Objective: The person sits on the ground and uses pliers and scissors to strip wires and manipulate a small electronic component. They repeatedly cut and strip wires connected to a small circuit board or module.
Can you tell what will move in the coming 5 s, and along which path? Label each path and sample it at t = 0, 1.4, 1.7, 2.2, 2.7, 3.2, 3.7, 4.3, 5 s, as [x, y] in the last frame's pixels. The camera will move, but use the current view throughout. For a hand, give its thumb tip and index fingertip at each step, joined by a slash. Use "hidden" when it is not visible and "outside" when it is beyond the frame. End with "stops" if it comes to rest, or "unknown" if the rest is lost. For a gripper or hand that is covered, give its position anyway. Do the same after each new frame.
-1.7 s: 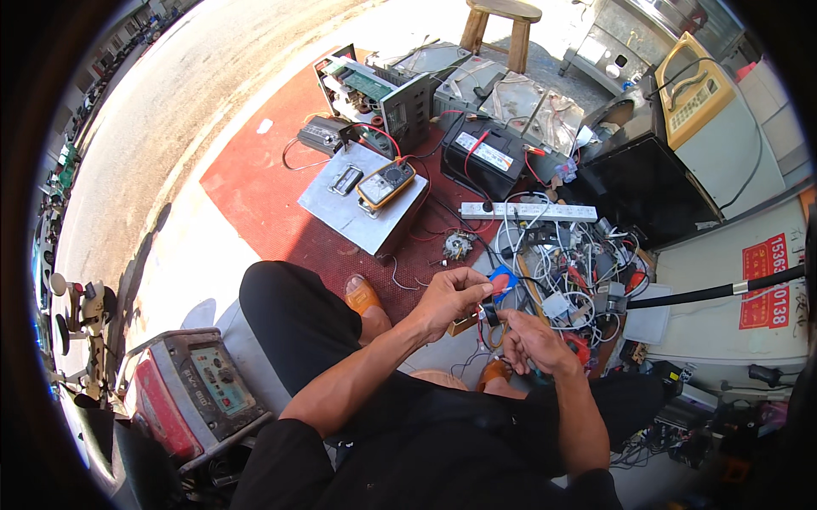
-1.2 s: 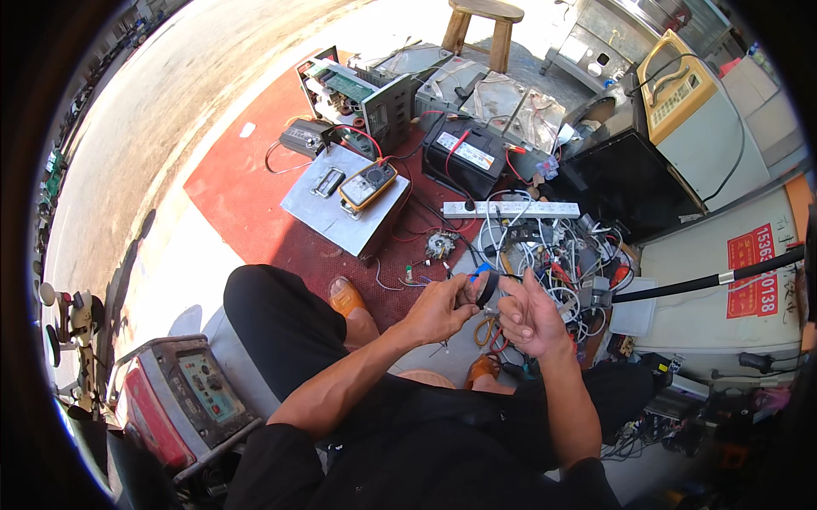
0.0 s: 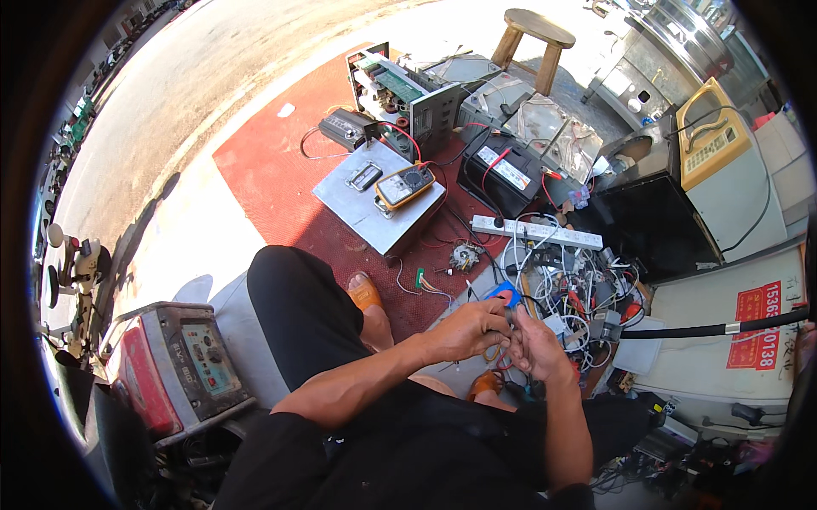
black electrical tape roll: [480, 324] [487, 334] [485, 328] [499, 322] [491, 327] [505, 324] [499, 325] [506, 321] [500, 338]
small circuit boards with wire harness: [479, 334] [466, 336] [471, 322] [468, 344] [470, 324] [474, 351] [460, 323] [476, 344] [478, 320]
left hand: [503, 340]/[509, 332] [480, 311]/[482, 306] [483, 314]/[486, 309] [488, 332]/[486, 331] [484, 311]/[480, 310] [493, 335]/[490, 337] [479, 305]/[475, 304] [492, 323]/[494, 322] [483, 306]/[483, 309]
right hand: [522, 305]/[505, 332] [491, 345]/[483, 346] [484, 343]/[477, 345] [507, 328]/[491, 320] [498, 347]/[480, 338] [517, 319]/[510, 339] [521, 337]/[493, 336] [518, 323]/[503, 333] [528, 332]/[505, 340]

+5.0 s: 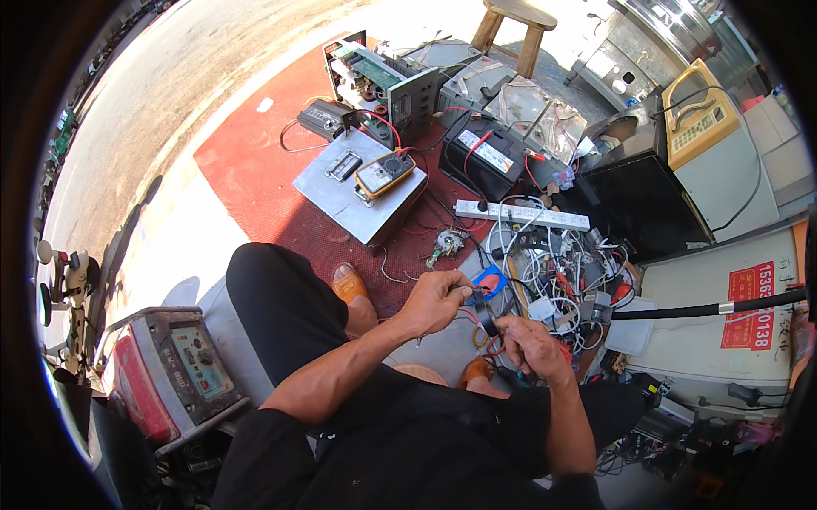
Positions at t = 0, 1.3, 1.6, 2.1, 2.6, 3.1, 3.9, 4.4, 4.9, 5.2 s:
black electrical tape roll: [488, 324] [494, 303] [499, 305] [481, 322] [485, 323] [482, 296] [463, 298] [461, 300] [465, 310] [466, 324]
small circuit boards with wire harness: [465, 306] [449, 342] [445, 330] [464, 319] [467, 334] [465, 317] [455, 304] [454, 289] [453, 313] [449, 314]
yellow-handled scissors: [481, 337] [481, 337] [481, 337] [481, 337] [481, 337] [481, 337] [524, 326] [532, 344] [520, 340] [520, 350]
left hand: [469, 292]/[469, 294] [477, 323]/[475, 331] [474, 315]/[476, 314] [474, 295]/[483, 297] [486, 322]/[483, 316] [476, 301]/[472, 296] [471, 292]/[475, 283] [470, 290]/[479, 281] [470, 302]/[475, 296] [474, 310]/[477, 306]
right hand: [516, 317]/[492, 326] [512, 303]/[498, 292] [558, 289]/[498, 301] [491, 320]/[488, 342] [482, 334]/[489, 339] [507, 307]/[504, 316] [522, 336]/[526, 342] [534, 355]/[550, 338] [524, 341]/[536, 326] [528, 346]/[538, 340]

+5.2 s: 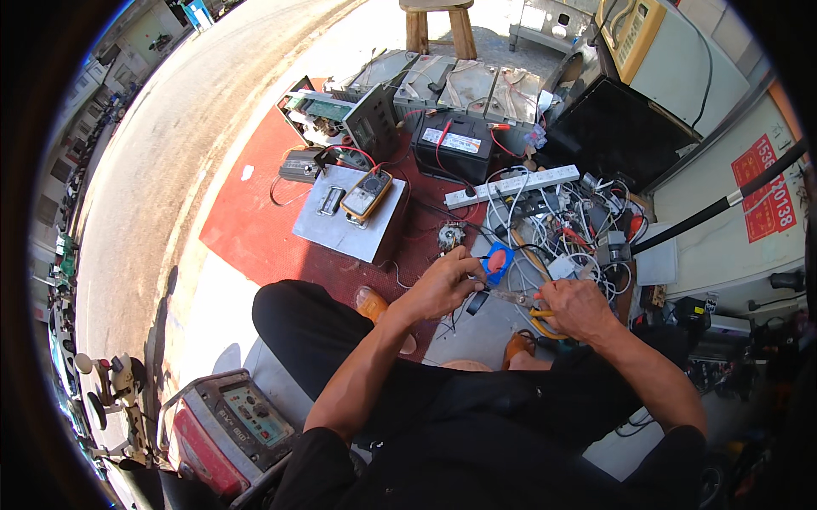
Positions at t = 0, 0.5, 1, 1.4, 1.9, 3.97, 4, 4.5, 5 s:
black electrical tape roll: [476, 302] [479, 312] [489, 282] [488, 300] [480, 305] hidden hidden [537, 309] hidden
small circuit boards with wire harness: [457, 298] [472, 308] [469, 303] [480, 308] [466, 310] [465, 285] [468, 285] [465, 288] [478, 277]
yellow-handled scissors: [534, 310] [536, 318] [547, 317] [541, 310] [535, 310] [588, 307] [584, 306] hidden hidden
left hand: [479, 287]/[481, 283] [486, 297]/[488, 294] [483, 288]/[480, 283] [489, 293]/[488, 288] [483, 288]/[484, 286] [473, 261]/[473, 258] [474, 262]/[474, 258] [474, 266]/[469, 259] [478, 275]/[472, 270]
right hand: [547, 306]/[554, 297] [547, 327]/[553, 303] [557, 327]/[561, 302] [554, 320]/[557, 293] [548, 311]/[557, 302] [601, 308]/[609, 297] [596, 311]/[605, 301] [527, 273]/[529, 266] [496, 267]/[492, 278]

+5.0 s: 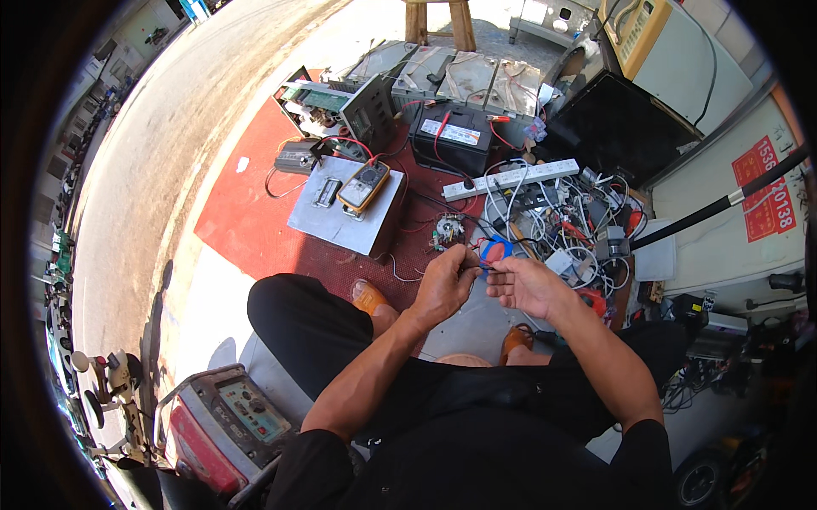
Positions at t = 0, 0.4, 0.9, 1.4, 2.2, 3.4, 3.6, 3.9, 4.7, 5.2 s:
small circuit boards with wire harness: [477, 270] [482, 276] [478, 289] [471, 286] [477, 282] [479, 301] stops
left hand: [477, 269]/[472, 264] [482, 277]/[482, 272] [487, 273]/[479, 266] [482, 263]/[479, 258] [453, 263]/[463, 294] [469, 243]/[479, 229] [464, 235]/[480, 231] [461, 228]/[472, 235] [464, 236]/[480, 230] [463, 237]/[479, 230]
right hand: [496, 261]/[491, 271] [499, 275]/[500, 277] [500, 266]/[495, 263] [485, 252]/[489, 245] [496, 268]/[491, 262] [495, 300]/[490, 295] stops

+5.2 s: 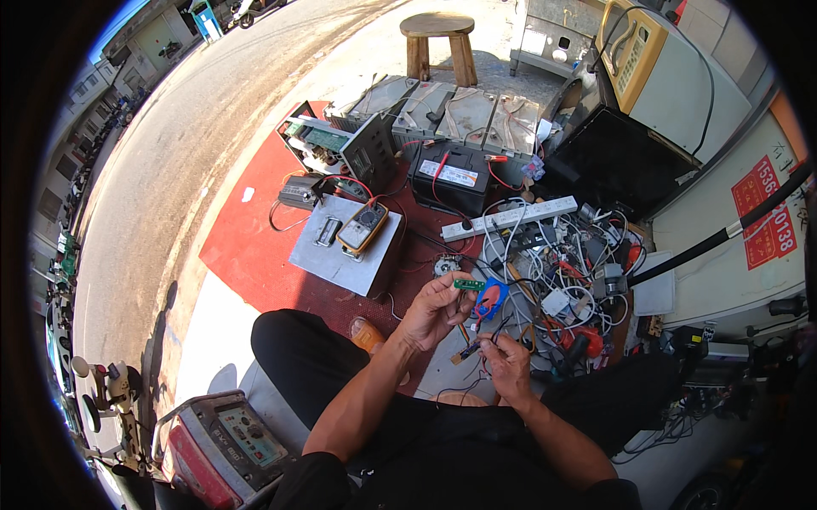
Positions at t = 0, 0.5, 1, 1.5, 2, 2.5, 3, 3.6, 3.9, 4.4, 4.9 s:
small circuit boards with wire harness: [467, 349] [467, 349] [466, 344] [465, 318] [457, 318] [454, 317] [459, 318] [459, 321] [467, 321] [465, 325] [460, 325]
left hand: [453, 287]/[470, 279] [453, 286]/[470, 278] [423, 276]/[438, 279] [459, 312]/[462, 316] [445, 297]/[454, 301] [441, 296]/[452, 299] [448, 296]/[453, 302] [452, 304]/[462, 306] [459, 317]/[465, 306] stops
right hand: [485, 342]/[480, 338] [484, 342]/[480, 337] [493, 332]/[484, 330] [490, 301]/[480, 302] [493, 334]/[486, 327] [475, 337]/[459, 339] [488, 314]/[490, 299] [478, 314]/[472, 309] [494, 302]/[496, 293] [503, 299]/[509, 298] [524, 277]/[520, 287]

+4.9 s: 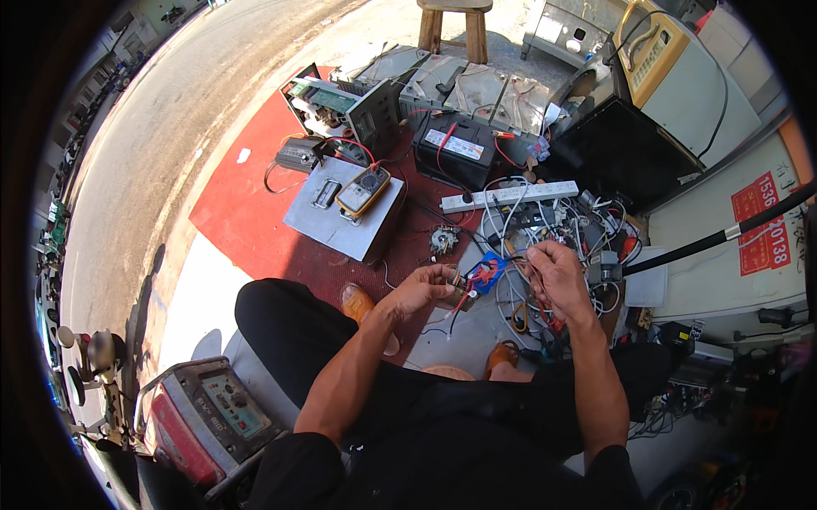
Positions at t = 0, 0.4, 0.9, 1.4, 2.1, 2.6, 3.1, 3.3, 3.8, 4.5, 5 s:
small circuit boards with wire harness: [460, 295] [456, 291] [455, 285] [457, 290] [452, 293] [452, 293] [444, 297] [443, 287] [430, 272] [436, 274] [435, 301]
yellow-handled scissors: hidden hidden hidden hidden hidden hidden hidden hidden hidden [561, 332] [526, 307]
left hand: [453, 289]/[458, 278] [450, 290]/[456, 279] [445, 282]/[449, 270] [448, 285]/[451, 271] [443, 302]/[451, 285] [467, 283]/[475, 285] [460, 274]/[467, 288] [452, 272]/[456, 284] [439, 250]/[450, 246] [442, 255]/[458, 256] [452, 262]/[453, 267]
right hand: [529, 251]/[524, 260] [541, 236]/[531, 243] [522, 273]/[514, 276] [517, 279]/[510, 284] [515, 268]/[514, 279] [462, 271]/[464, 279] [504, 245]/[501, 251] [524, 284]/[530, 283] [526, 321]/[545, 310] [567, 338]/[572, 334] [521, 317]/[534, 296]

